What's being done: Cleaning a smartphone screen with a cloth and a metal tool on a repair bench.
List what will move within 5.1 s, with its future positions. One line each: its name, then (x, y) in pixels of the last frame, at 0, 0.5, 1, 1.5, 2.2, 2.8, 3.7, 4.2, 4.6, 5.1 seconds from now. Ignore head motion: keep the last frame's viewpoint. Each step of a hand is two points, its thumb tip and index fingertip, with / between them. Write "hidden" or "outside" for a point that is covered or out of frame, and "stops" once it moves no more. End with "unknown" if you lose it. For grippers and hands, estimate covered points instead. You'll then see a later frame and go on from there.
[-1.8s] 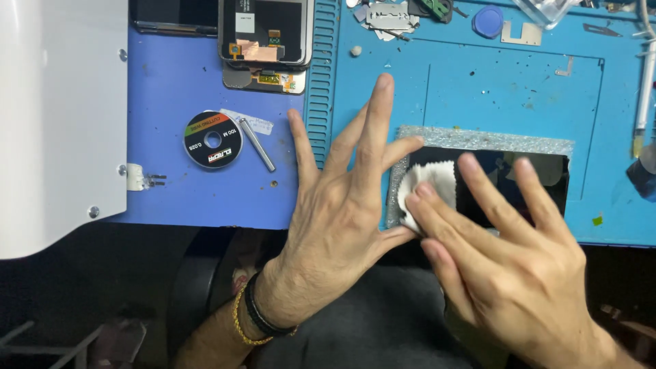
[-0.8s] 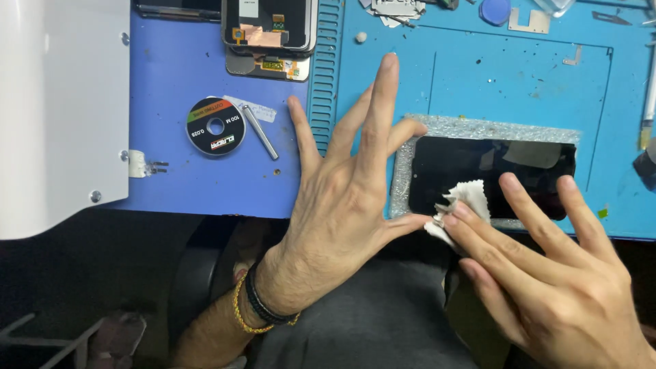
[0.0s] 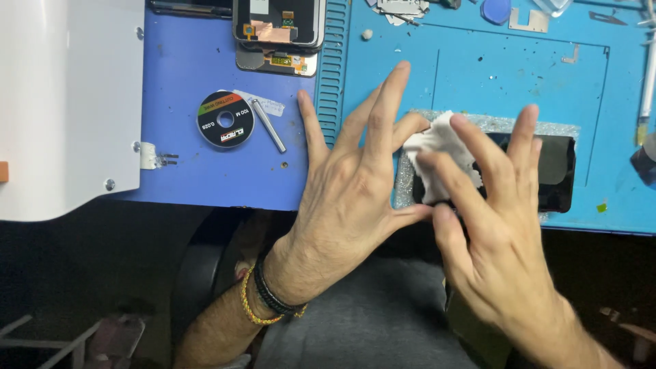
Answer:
white cleaning cloth: (440, 156) (444, 147) (434, 186) (452, 195) (441, 177) (434, 193) (435, 211) (438, 209) (443, 170) (440, 220)
black smartphone screen: (494, 171) (497, 175) (496, 173) (497, 181) (497, 187) (495, 186) (499, 188) (497, 188) (506, 189) (500, 185)
left hand: (453, 220)/(397, 78) (456, 223)/(404, 83) (431, 218)/(417, 105) (432, 222)/(425, 119) (444, 214)/(422, 114) (446, 208)/(421, 116) (436, 218)/(429, 125) (441, 222)/(430, 122) (443, 213)/(427, 129) (423, 224)/(435, 125)
right hand: (441, 209)/(422, 160) (444, 195)/(423, 147) (458, 256)/(425, 202) (452, 248)/(441, 179) (428, 227)/(424, 171) (428, 238)/(421, 182) (425, 236)/(423, 187) (421, 234)/(421, 183) (422, 216)/(427, 163) (443, 256)/(430, 215)

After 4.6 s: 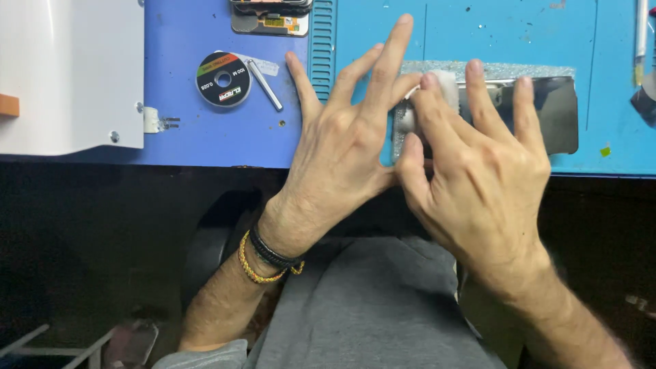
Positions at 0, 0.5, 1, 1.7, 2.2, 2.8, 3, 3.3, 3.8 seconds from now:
white cleaning cloth: (432, 103) (434, 158) (483, 145) (555, 131) (475, 119) (498, 104) (451, 95) (449, 101) (491, 96)
black smartphone screen: (496, 118) (491, 120) (492, 121) (509, 115) (507, 112) (500, 111) (505, 110) (510, 109) (504, 115)
left hand: (436, 155)/(414, 67) (419, 177)/(421, 59) (428, 182)/(421, 63) (451, 168)/(438, 69) (448, 162)/(433, 69) (449, 167)/(422, 59) (452, 169)/(422, 62) (454, 165)/(419, 61) (449, 162)/(419, 64)
right hand: (414, 152)/(416, 98) (439, 195)/(423, 152) (473, 209)/(459, 149) (512, 209)/(513, 128) (464, 204)/(474, 107) (460, 180)/(483, 88) (417, 181)/(451, 88) (425, 172)/(457, 86) (437, 185)/(473, 95)

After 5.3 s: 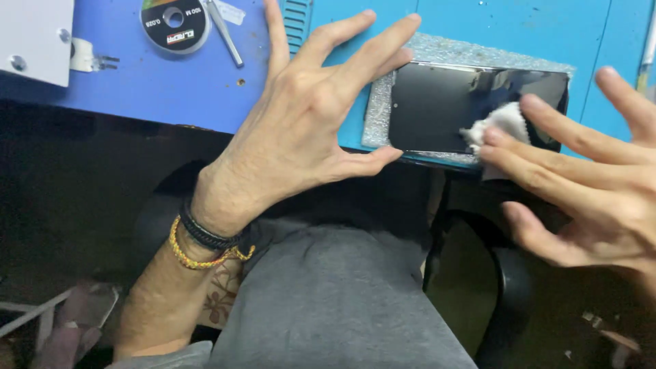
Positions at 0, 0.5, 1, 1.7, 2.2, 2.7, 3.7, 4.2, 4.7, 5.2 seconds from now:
white cleaning cloth: (498, 137) (459, 133) (505, 128) (453, 122) (547, 136) (512, 135) (554, 138) (482, 84) (581, 100) (588, 135)
black smartphone screen: (477, 110) (477, 107) (483, 99) (478, 96) (485, 99) (489, 102) (487, 103) (488, 98) (496, 98) (531, 88)
left hand: (389, 153)/(401, 20) (391, 148)/(407, 32) (387, 146)/(405, 20) (390, 145)/(402, 18) (392, 144)/(405, 21) (399, 145)/(407, 20) (395, 147)/(406, 24) (401, 146)/(410, 21) (407, 143)/(423, 12) (544, 143)/(634, 14)
right hand: (500, 197)/(467, 142) (495, 191)/(459, 145) (506, 195)/(478, 145) (487, 187)/(446, 144) (557, 202)/(516, 143) (549, 192)/(509, 143) (561, 199)/(525, 141) (465, 208)/(461, 108) (489, 186)/(535, 94) (529, 187)/(570, 128)

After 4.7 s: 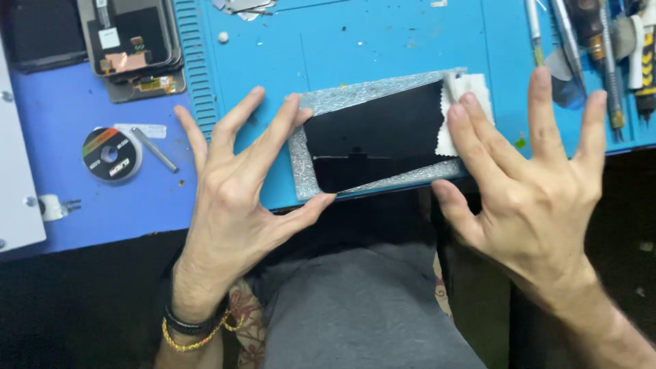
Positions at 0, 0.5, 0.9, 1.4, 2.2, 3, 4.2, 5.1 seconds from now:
white cleaning cloth: (463, 114) (482, 141) (490, 127) (481, 88) (479, 110) (532, 155) (492, 132) (485, 117)
black smartphone screen: (387, 136) (410, 122) (419, 113) (409, 116) (413, 108) (416, 117) (415, 115) (407, 112)
left hand: (332, 192)/(289, 96) (450, 157)/(460, 44) (464, 160)/(455, 46) (459, 171)/(445, 58) (461, 151)/(452, 42) (446, 163)/(451, 39) (441, 166)/(445, 34) (434, 171)/(438, 28)
right hand: (410, 213)/(429, 114) (444, 205)/(467, 138) (436, 183)/(472, 120) (432, 148)/(466, 94) (470, 149)/(487, 129) (512, 139)/(533, 155) (502, 113)/(491, 105) (489, 104)/(483, 96)

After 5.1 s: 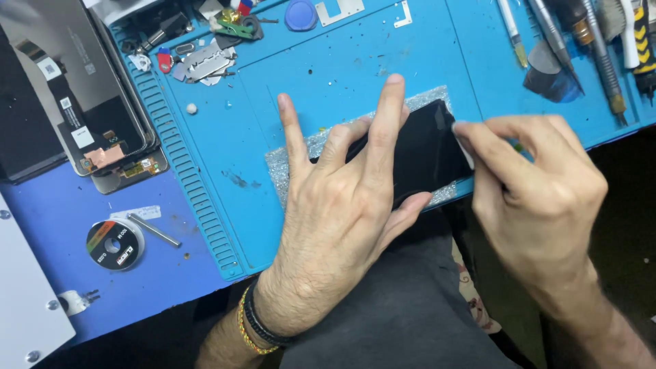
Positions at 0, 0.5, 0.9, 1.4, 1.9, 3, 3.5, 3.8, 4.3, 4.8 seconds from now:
white cleaning cloth: (464, 145) (470, 160) (475, 174) (447, 113) (436, 104) (434, 102) (424, 112) (411, 114) (349, 141) (367, 127)
black smartphone screen: (381, 160) (388, 165) (387, 163) (379, 164) (373, 167) (369, 172) (369, 174) (355, 179) (341, 191) (329, 183)
left hand: (423, 203)/(392, 87) (427, 201)/(399, 90) (427, 199)/(398, 89) (422, 203)/(392, 89) (422, 206)/(388, 85) (424, 206)/(376, 87) (422, 207)/(371, 91) (353, 240)/(248, 160) (343, 245)/(223, 174) (343, 244)/(215, 165)
right hand: (466, 129)/(457, 125) (471, 147)/(466, 144) (475, 160)/(475, 156) (449, 105)/(444, 105) (464, 100)/(441, 103) (462, 102)/(439, 97) (446, 127)/(425, 110) (448, 110)/(413, 110) (380, 138)/(356, 137) (394, 134)/(363, 127)

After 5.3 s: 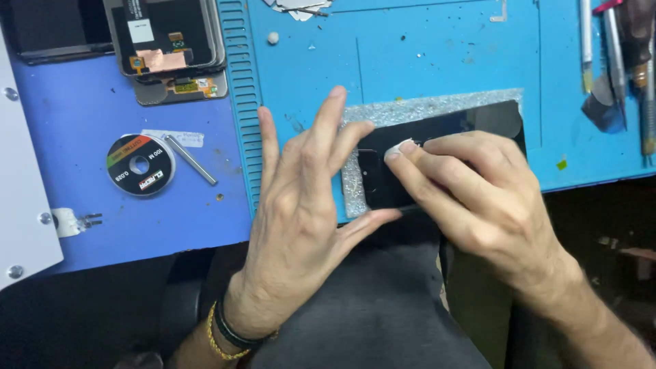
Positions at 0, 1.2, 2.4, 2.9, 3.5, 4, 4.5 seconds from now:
white cleaning cloth: (401, 152) (517, 170) (466, 142) (492, 109) (456, 161) (435, 136) (441, 133)
black smartphone screen: (443, 157) (476, 175) (463, 161) (458, 155) (461, 151) (456, 157) (453, 162)
left hand: (408, 217)/(340, 110) (422, 220)/(357, 108) (419, 221)/(346, 103) (417, 217)/(347, 103) (415, 215)/(350, 107) (412, 216)/(351, 109) (412, 220)/(351, 112)
right hand: (430, 161)/(415, 142) (489, 210)/(499, 189) (412, 252)/(466, 122) (442, 214)/(489, 102) (421, 247)/(455, 140) (396, 243)/(423, 127) (398, 238)/(421, 124)

